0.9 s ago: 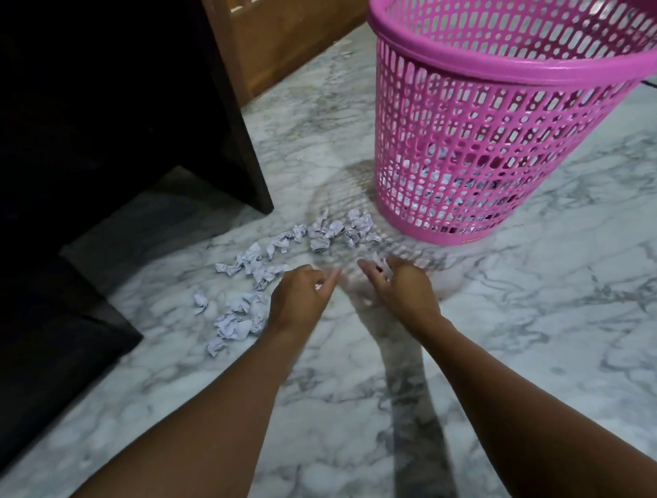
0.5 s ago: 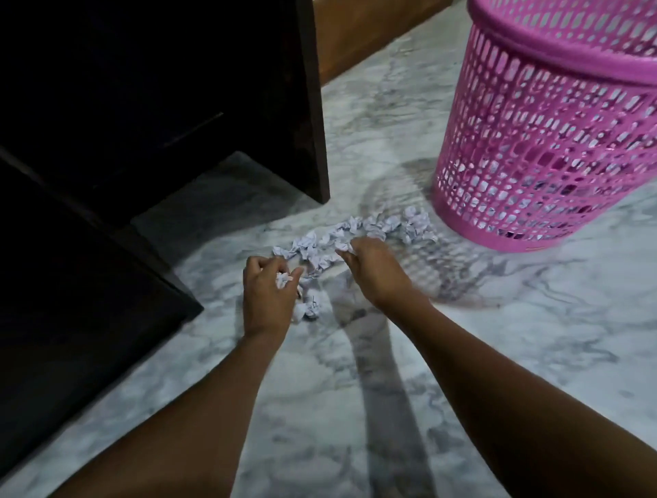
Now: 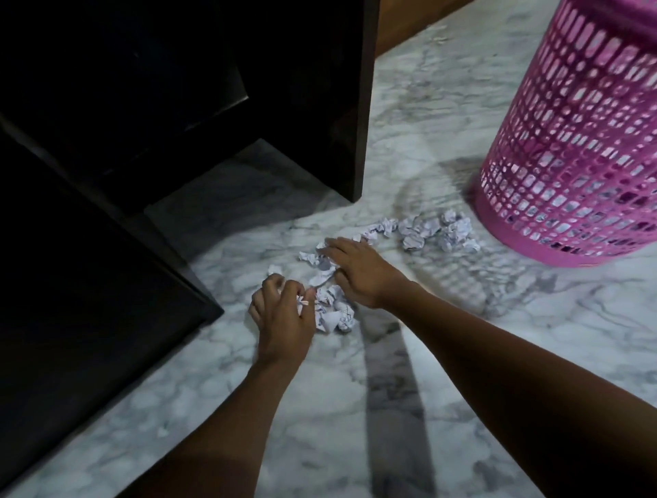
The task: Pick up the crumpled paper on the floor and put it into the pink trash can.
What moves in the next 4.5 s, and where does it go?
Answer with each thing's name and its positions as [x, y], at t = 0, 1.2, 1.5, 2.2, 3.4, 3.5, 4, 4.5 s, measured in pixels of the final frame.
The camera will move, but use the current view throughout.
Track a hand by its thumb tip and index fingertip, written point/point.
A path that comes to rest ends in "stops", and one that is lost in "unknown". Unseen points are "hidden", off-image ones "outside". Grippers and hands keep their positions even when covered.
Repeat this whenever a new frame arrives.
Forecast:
bunch of crumpled white paper: [298, 303] [280, 273] [288, 275] [320, 326] [348, 251] [349, 250] [359, 255] [365, 256]
bunch of crumpled white paper: [328, 265] [348, 270] [367, 212] [360, 253] [424, 241] [420, 245] [407, 253] [412, 251]
left hand: [311, 290]/[303, 298] [287, 251]/[273, 264] [280, 267]/[283, 266] [356, 324]/[323, 304] [356, 245]/[348, 251] [368, 250]/[351, 253] [367, 261]/[358, 260] [366, 260]/[359, 259]
right hand: [333, 272]/[324, 253] [347, 284]/[347, 272] [369, 234]/[371, 215] [372, 275]/[367, 250] [406, 263]/[419, 219] [402, 268]/[413, 225] [406, 263]/[410, 246] [405, 257]/[409, 244]

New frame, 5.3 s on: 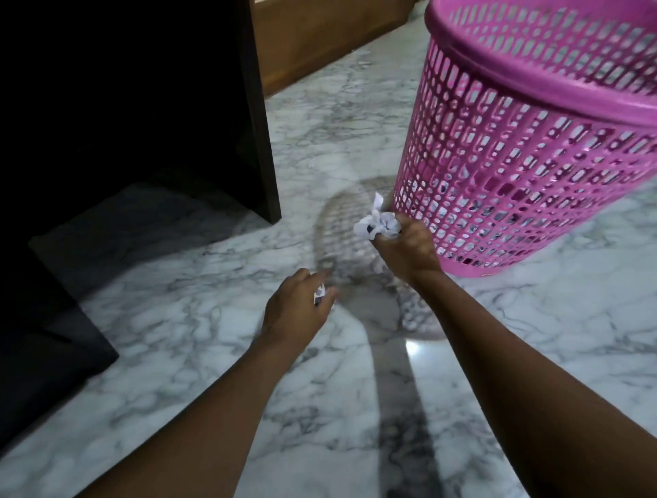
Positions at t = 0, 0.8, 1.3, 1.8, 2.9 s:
bunch of crumpled white paper: [318, 294] [334, 298] [331, 244] outside hidden
bunch of crumpled white paper: [377, 222] [365, 268] [386, 187] outside hidden
pink plastic trash can: [513, 133] [513, 133] [513, 133] [513, 133] [448, 178]
left hand: [335, 285]/[329, 274] [335, 293]/[332, 292] [346, 238]/[337, 250] outside [330, 111]/[333, 91]
right hand: [379, 232]/[380, 230] [368, 258]/[375, 262] [374, 199]/[377, 201] outside [646, 28]/[654, 51]

